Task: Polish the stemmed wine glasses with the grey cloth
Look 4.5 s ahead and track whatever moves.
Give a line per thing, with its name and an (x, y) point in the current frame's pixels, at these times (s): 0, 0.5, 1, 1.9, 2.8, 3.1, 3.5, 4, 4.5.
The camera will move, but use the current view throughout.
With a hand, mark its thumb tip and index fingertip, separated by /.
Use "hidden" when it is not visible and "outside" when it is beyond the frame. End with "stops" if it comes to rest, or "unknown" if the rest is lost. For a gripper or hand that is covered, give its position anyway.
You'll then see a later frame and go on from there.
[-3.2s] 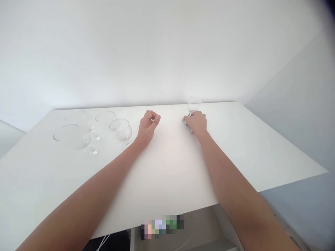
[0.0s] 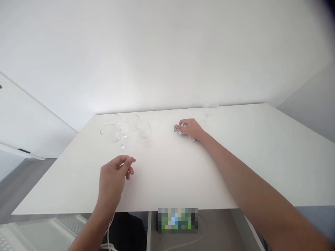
grey cloth: (182, 130) (184, 125) (182, 121) (187, 121) (184, 126) (187, 128) (175, 125) (180, 119) (177, 123)
small stemmed wine glass: (144, 130) (143, 132) (164, 120) (166, 118) (167, 119) (167, 120) (169, 121) (172, 119) (172, 121)
left hand: (134, 156)/(133, 163) (155, 134)/(148, 132) (165, 117)/(164, 113) (169, 121)/(164, 112) (171, 123)/(167, 114) (171, 124)/(168, 114) (174, 122)/(171, 117) (173, 123)/(172, 114) (171, 120)/(171, 115)
right hand: (176, 126)/(180, 130) (184, 117)/(180, 120) (181, 117)/(190, 117) (183, 117)/(187, 113) (187, 116)/(188, 118) (187, 121)/(189, 118) (177, 132)/(174, 109) (181, 116)/(177, 110) (174, 123)/(174, 109)

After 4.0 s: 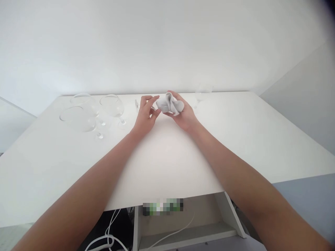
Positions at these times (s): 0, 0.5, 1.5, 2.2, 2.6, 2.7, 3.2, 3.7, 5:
grey cloth: (170, 104) (166, 108) (162, 108) (168, 104) (165, 106) (169, 106) (178, 97) (178, 96) (177, 94)
small stemmed wine glass: (160, 104) (160, 107) (158, 108) (160, 107) (161, 106) (164, 106) (169, 101) (171, 102) (170, 98)
left hand: (161, 108)/(160, 98) (159, 105)/(159, 99) (156, 103)/(158, 104) (163, 107)/(159, 97) (159, 105)/(162, 100) (161, 107)/(165, 100) (150, 99)/(146, 99) (166, 115)/(167, 114) (164, 111)/(163, 119)
right hand: (170, 100)/(166, 93) (163, 109)/(162, 92) (159, 113)/(158, 95) (169, 97)/(169, 92) (162, 106)/(165, 91) (163, 109)/(165, 92) (178, 93)/(179, 88) (176, 96)/(179, 87) (181, 92)/(178, 80)

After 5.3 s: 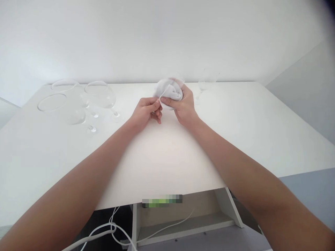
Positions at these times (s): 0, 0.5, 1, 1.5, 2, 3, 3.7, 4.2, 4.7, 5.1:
grey cloth: (170, 92) (178, 75) (174, 85) (163, 92) (168, 90) (159, 106) (174, 87) (172, 100) (167, 107) (169, 95)
small stemmed wine glass: (167, 91) (171, 90) (166, 83) (171, 92) (175, 87) (152, 89) (145, 85) (151, 91) stops
left hand: (165, 101)/(159, 112) (166, 103)/(161, 113) (162, 97)/(157, 110) (167, 101)/(161, 113) (166, 97)/(169, 101) (154, 93)/(156, 85) (151, 91)/(143, 78) (156, 92)/(150, 87) (159, 94)/(151, 81) (158, 94)/(150, 84)
right hand: (164, 93)/(169, 81) (178, 78)/(176, 76) (172, 84)/(172, 82) (177, 78)/(165, 91) (172, 79)/(171, 87) (152, 105)/(156, 97) (175, 85)/(170, 81) (174, 80)/(169, 89) (176, 79)/(168, 94) (166, 88)/(166, 82)

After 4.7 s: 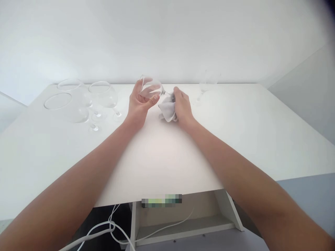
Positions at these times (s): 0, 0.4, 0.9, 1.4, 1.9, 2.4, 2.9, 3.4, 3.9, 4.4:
grey cloth: (168, 107) (170, 96) (161, 112) (153, 117) (169, 94) (169, 97) (165, 100) (162, 104) (163, 108) (164, 112)
left hand: (160, 94)/(152, 82) (159, 95)/(151, 84) (156, 93)/(152, 83) (144, 84)/(153, 84) (152, 90)/(147, 81) (157, 98)/(148, 80) (158, 98)/(150, 81) (154, 94)/(153, 78) (156, 94)/(156, 81) (160, 95)/(154, 83)
right hand: (177, 80)/(169, 95) (167, 89)/(167, 83) (154, 103)/(158, 103) (158, 121)/(155, 113) (173, 83)/(170, 92) (165, 89)/(166, 96) (161, 100)/(164, 93) (158, 101)/(161, 100) (161, 100)/(168, 109) (167, 118)/(156, 112)

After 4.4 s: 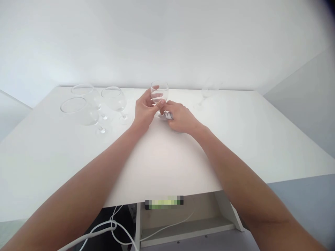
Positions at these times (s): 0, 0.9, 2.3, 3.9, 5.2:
grey cloth: (168, 115) hidden (136, 107) hidden (157, 100)
small stemmed wine glass: (160, 96) (187, 90) (192, 91) stops
small stemmed wine glass: (115, 100) (115, 100) (122, 97) (159, 98) (155, 93)
left hand: (167, 99)/(160, 87) (168, 99)/(165, 97) (147, 89)/(153, 97) (153, 87)/(157, 94) (155, 88)/(159, 91)
right hand: (171, 120)/(160, 115) (179, 119)/(178, 105) (131, 102)/(134, 102) unknown

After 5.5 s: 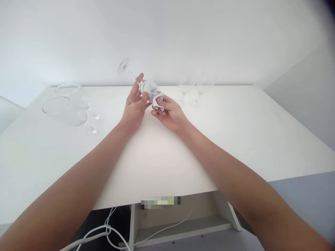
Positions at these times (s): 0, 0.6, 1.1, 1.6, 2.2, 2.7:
grey cloth: (153, 96) (153, 98) (149, 102) (155, 98) (158, 95) (170, 92)
small stemmed wine glass: (147, 89) (149, 92) (143, 92) (146, 91) (150, 90) (161, 90)
left hand: (148, 90)/(146, 78) (146, 89)/(152, 92) (147, 91)/(147, 83) unknown
right hand: (152, 99)/(152, 97) (151, 103)/(151, 91) (149, 102)/(148, 95) (152, 97)/(154, 99) (160, 89)/(161, 98) (172, 84)/(167, 86)

